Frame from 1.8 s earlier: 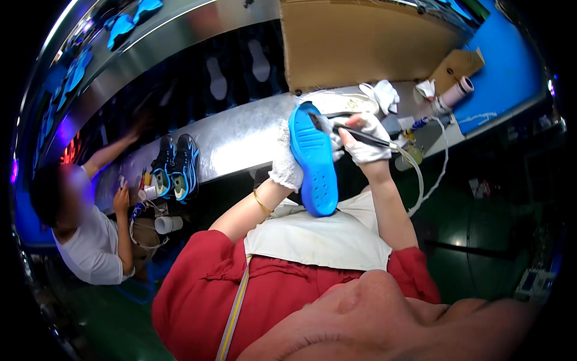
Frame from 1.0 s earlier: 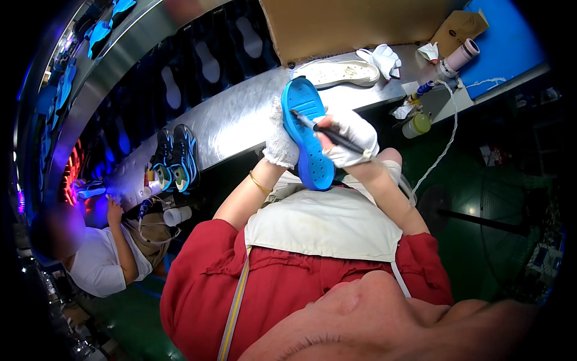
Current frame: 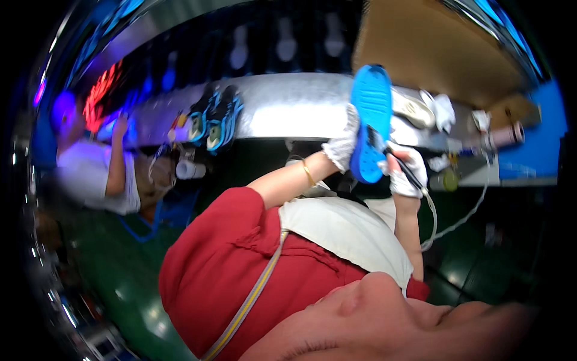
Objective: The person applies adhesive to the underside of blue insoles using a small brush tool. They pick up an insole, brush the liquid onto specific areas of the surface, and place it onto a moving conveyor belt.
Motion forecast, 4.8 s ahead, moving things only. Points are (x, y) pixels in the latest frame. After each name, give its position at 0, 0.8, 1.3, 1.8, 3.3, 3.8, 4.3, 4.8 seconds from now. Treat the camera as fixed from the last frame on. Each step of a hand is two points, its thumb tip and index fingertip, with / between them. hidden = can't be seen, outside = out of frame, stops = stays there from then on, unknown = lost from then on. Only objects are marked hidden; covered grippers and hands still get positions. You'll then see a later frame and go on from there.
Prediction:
blue shoe sole with dark blue heel: (371, 124) (362, 123) (353, 122) (366, 126) (371, 90) (386, 96) (416, 123) (448, 128)
black glue brush with hose: (399, 164) (400, 156) (384, 150) (391, 157) (390, 112) (409, 120) (429, 159) (454, 164)
left hand: (347, 105)/(385, 117) (336, 111)/(368, 112) (324, 107)/(364, 108) (342, 108)/(366, 107) outside outside outside outside
right hand: (388, 157)/(392, 153) (390, 151)/(393, 145) (387, 150)/(390, 144) (392, 157)/(395, 153) (412, 115)/(411, 113) (416, 122)/(415, 122) (433, 157)/(433, 155) (456, 162)/(457, 162)

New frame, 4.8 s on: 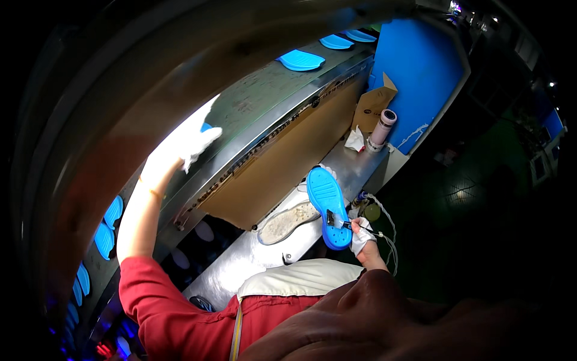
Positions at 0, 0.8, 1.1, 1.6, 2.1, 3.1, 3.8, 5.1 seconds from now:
blue shoe sole with dark blue heel: (329, 208) (324, 194) (325, 194) (326, 191) (335, 184) (331, 186) (326, 194) (318, 194)
black glue brush with hose: (353, 227) (349, 211) (349, 210) (350, 203) (355, 191) (352, 203) (345, 213) (338, 202)
blue shoe sole: hidden hidden hidden (287, 137) (211, 292) hidden hidden (214, 288)
left hand: (216, 133)/(212, 97) (277, 83)/(273, 65) (282, 81)/(278, 63) (266, 167)/(265, 129) (199, 301)/(194, 289) (296, 64)/(310, 46) (326, 36)/(340, 30) (215, 274)/(214, 261)
right hand: (353, 224)/(354, 221) (341, 211)/(343, 209) (341, 211)/(344, 208) (344, 203)/(345, 202) (357, 187)/(351, 188) (349, 202)/(350, 200) (337, 213)/(340, 211) (342, 198)/(340, 198)

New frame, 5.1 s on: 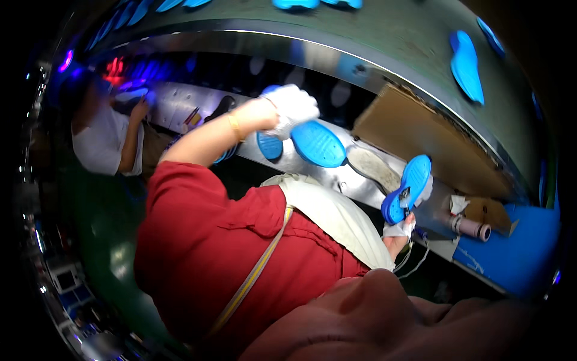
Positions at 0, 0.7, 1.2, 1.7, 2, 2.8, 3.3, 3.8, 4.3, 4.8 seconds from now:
blue shoe sole with dark blue heel: (408, 190) (393, 184) (373, 174) (356, 166) (350, 178) (340, 157) (343, 153) (361, 176) stops
black glue brush with hose: (407, 213) (397, 212) (380, 206) (364, 198) (367, 212) (346, 220) (353, 221) stops
blue shoe sole: (308, 135) (289, 144) (281, 137) stops
left hand: (286, 127)/(299, 118) (291, 150)/(297, 135) (304, 149)/(315, 135) (341, 146)/(366, 155) (338, 160)/(366, 170) (322, 151)/(356, 156) (315, 140)/(364, 154) (342, 176)/(375, 175) (373, 178)/(370, 174) (369, 168)/(372, 170)
right hand: (412, 216)/(410, 213) (402, 209)/(397, 200) (384, 202)/(383, 196) (364, 197)/(367, 192) (360, 205)/(363, 205) (340, 212)/(341, 210) (345, 213)/(350, 213) (339, 220)/(343, 219) stops

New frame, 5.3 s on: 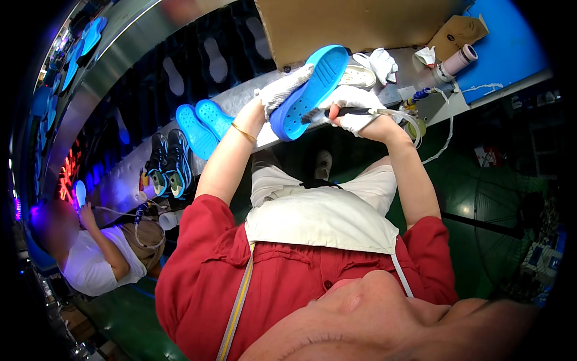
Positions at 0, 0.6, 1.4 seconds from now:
blue shoe sole with dark blue heel: (309, 92) (274, 75) (311, 116)
black glue brush with hose: (347, 111) (368, 96) (341, 115)
left hand: (311, 69)/(321, 77) (234, 57)/(286, 54) (284, 95)/(314, 93)
right hand: (334, 122)/(335, 117) (356, 104)/(364, 96) (327, 116)/(333, 107)

